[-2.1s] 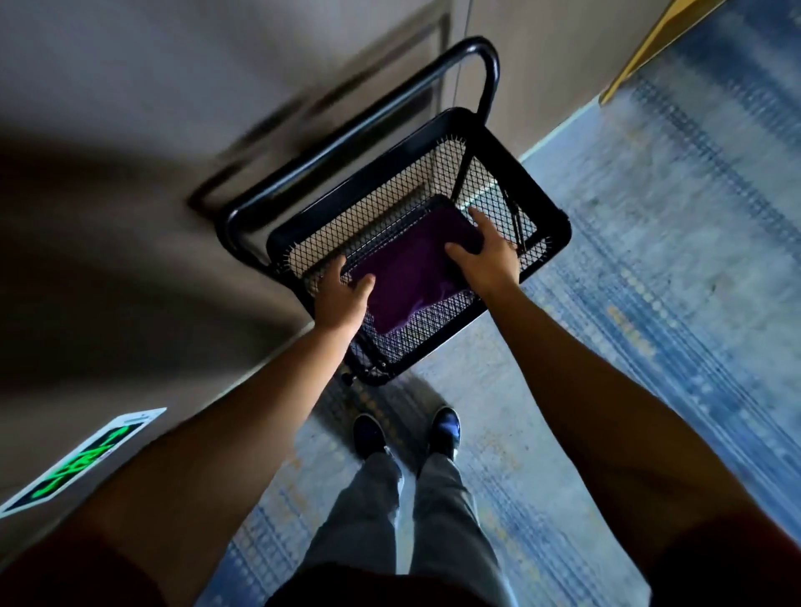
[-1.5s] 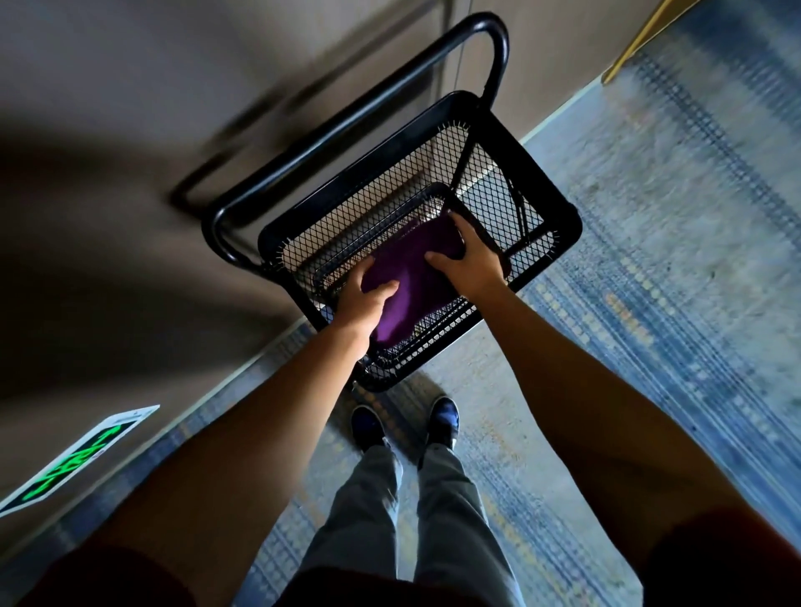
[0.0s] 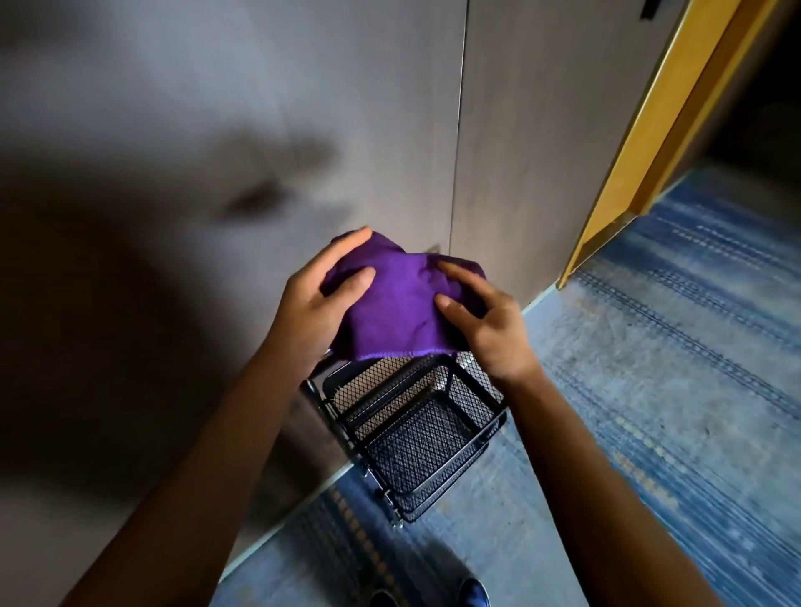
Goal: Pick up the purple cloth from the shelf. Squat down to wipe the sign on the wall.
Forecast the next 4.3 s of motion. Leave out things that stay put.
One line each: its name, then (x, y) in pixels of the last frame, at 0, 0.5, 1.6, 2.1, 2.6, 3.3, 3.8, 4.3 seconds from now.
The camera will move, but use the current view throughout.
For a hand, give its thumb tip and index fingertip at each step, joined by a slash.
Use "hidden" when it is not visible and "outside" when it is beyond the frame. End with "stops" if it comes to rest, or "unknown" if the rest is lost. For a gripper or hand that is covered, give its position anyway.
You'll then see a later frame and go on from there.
purple cloth: (400, 300) (305, 348) hidden hidden outside outside outside outside
left hand: (371, 274)/(370, 234) (250, 353)/(223, 309) unknown
right hand: (436, 301)/(439, 267) (344, 325)/(333, 283) unknown

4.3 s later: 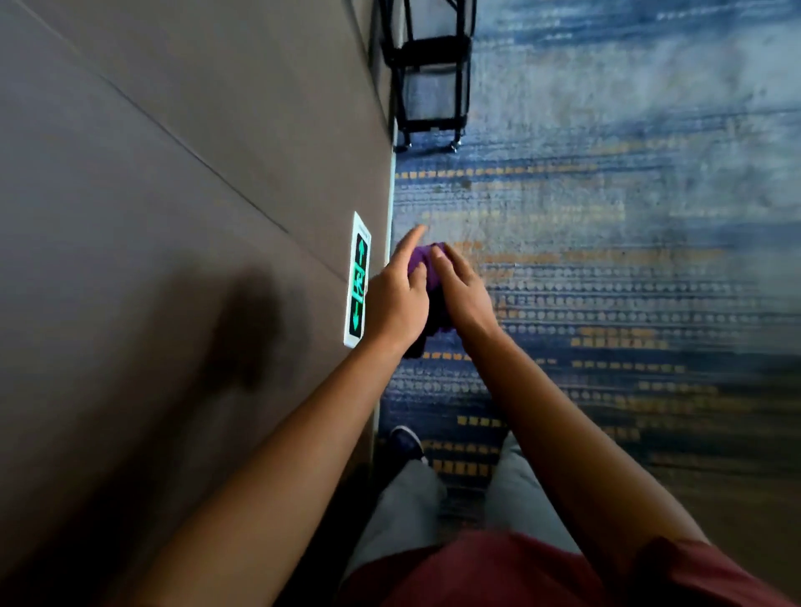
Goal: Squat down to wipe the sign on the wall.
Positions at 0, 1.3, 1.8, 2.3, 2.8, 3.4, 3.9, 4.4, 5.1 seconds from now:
purple cloth: (433, 295) (411, 332) (401, 320) (390, 318) (359, 319) (356, 317) (359, 303) (359, 318) (359, 310)
left hand: (419, 265)/(420, 227) (413, 324)/(394, 303) (378, 294)/(362, 269) (348, 278)/(341, 249) (345, 277)/(342, 250) (350, 272)/(347, 240) (351, 267)/(348, 237) (352, 267)/(348, 237) (350, 273)/(347, 233)
right hand: (434, 251)/(436, 247) (414, 307)/(415, 295) (412, 301)/(410, 291) (396, 303)/(404, 285) (355, 316)/(360, 295) (349, 320)/(348, 299) (352, 303)/(350, 283) (350, 323)/(347, 305) (351, 310)/(347, 294)

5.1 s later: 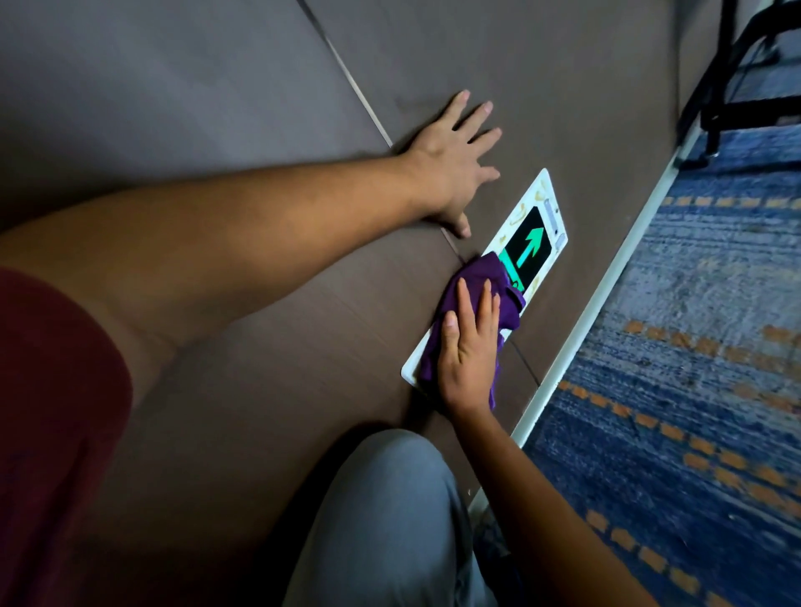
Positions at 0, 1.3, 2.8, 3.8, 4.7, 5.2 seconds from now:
purple cloth: (471, 323) (493, 290) (493, 306) (497, 304) (528, 260) (519, 273)
left hand: (476, 234)/(501, 162) (490, 222)/(508, 150) (489, 216)/(514, 147) (516, 190)/(540, 121) (525, 180)/(545, 111) (523, 174)/(548, 112)
right hand: (452, 313)/(460, 283) (476, 278)/(485, 248) (469, 297)/(478, 267) (467, 292)/(477, 256) (498, 257)/(504, 219) (487, 269)/(496, 229)

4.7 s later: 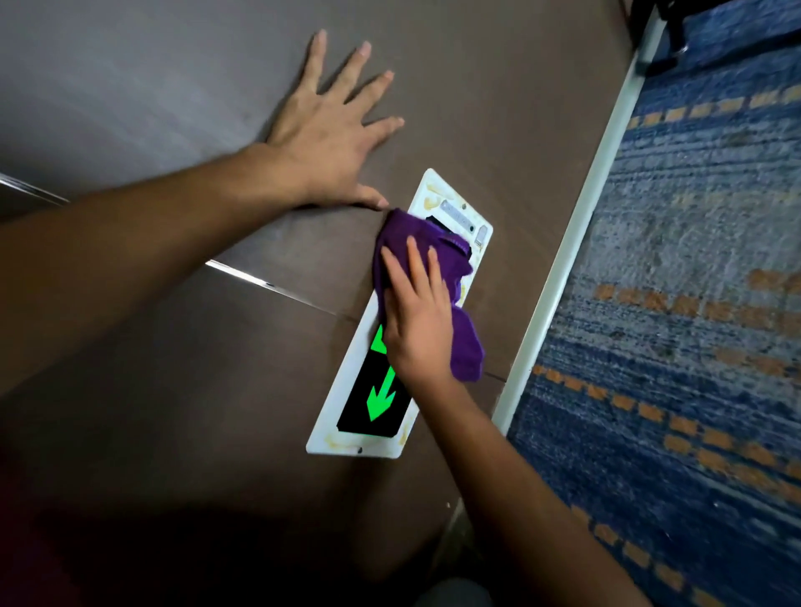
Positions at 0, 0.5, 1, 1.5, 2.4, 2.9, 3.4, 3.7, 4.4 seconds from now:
purple cloth: (428, 288) (417, 308) (451, 225) (479, 222) (487, 241) (481, 229) (468, 219) (479, 233) (482, 272)
left hand: (393, 204)/(400, 107) (389, 196)/(404, 107) (388, 195)/(404, 111) (400, 198)/(419, 115) (405, 197)/(424, 112) (401, 195)/(420, 107) (405, 194)/(424, 111) (405, 193)/(421, 108) (405, 192)/(413, 100)
right hand: (393, 293)/(390, 247) (380, 313)/(380, 264) (411, 221)/(427, 177) (446, 209)/(459, 174) (466, 218)/(474, 186) (458, 212)/(463, 179) (444, 218)/(438, 176) (456, 226)/(466, 189) (463, 255)/(477, 219)

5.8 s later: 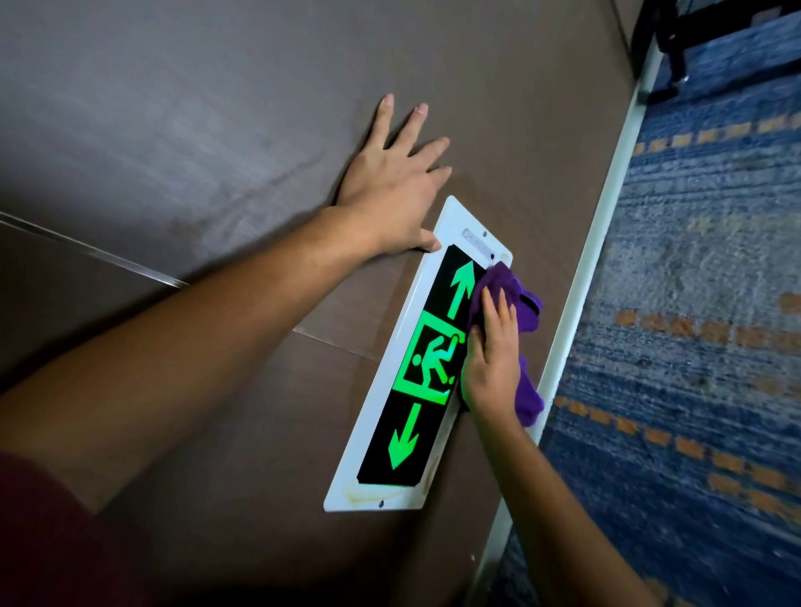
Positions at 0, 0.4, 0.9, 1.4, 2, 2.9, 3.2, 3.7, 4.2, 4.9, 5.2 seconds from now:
purple cloth: (504, 340) (492, 391) (486, 377) (478, 405) (474, 424) (465, 455) (468, 455) (456, 504) (462, 485) (427, 562) (407, 581)
left hand: (441, 241)/(445, 158) (437, 265)/(432, 183) (407, 315)/(415, 229) (410, 318)/(411, 231) (407, 326)/(415, 237) (401, 337)/(414, 260) (387, 353)/(404, 277) (384, 363)/(400, 292) (344, 418)/(361, 350) (320, 454)/(339, 384) (321, 453)/(339, 383)
right hand: (478, 326)/(491, 285) (465, 381)/(472, 338) (460, 366)/(472, 325) (454, 379)/(462, 348) (446, 400)/(458, 366) (432, 437)/(446, 396) (436, 433)/(446, 391) (421, 480)/(437, 435) (427, 468)/(438, 417) (394, 555)/(403, 493) (371, 586)/(373, 517)

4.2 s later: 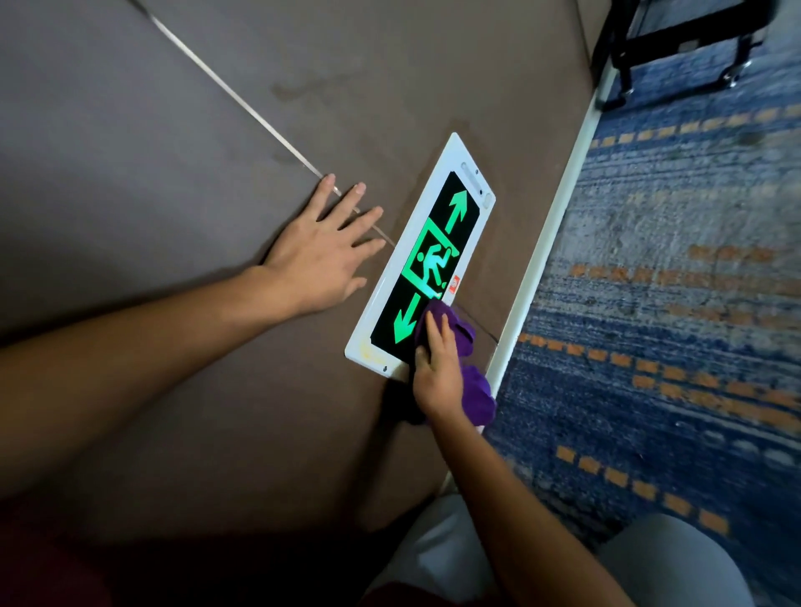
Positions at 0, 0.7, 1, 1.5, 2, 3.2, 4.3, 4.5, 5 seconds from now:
purple cloth: (448, 363) (419, 417) (403, 427) (416, 408) (389, 368) (452, 263) (416, 337) (412, 340) (463, 216)
left hand: (369, 277)/(385, 228) (348, 303)/(367, 250) (349, 303)/(367, 250) (347, 302)/(366, 248) (345, 302)/(363, 248) (391, 246)/(411, 181) (394, 245)/(405, 185) stops
right hand: (421, 350)/(432, 310) (391, 415)/(402, 363) (372, 433)/(378, 377) (394, 416)/(398, 360) (362, 386)/(363, 325) (423, 241)/(434, 212) (385, 323)/(402, 287) (381, 330)/(395, 292) (438, 202)/(450, 170)

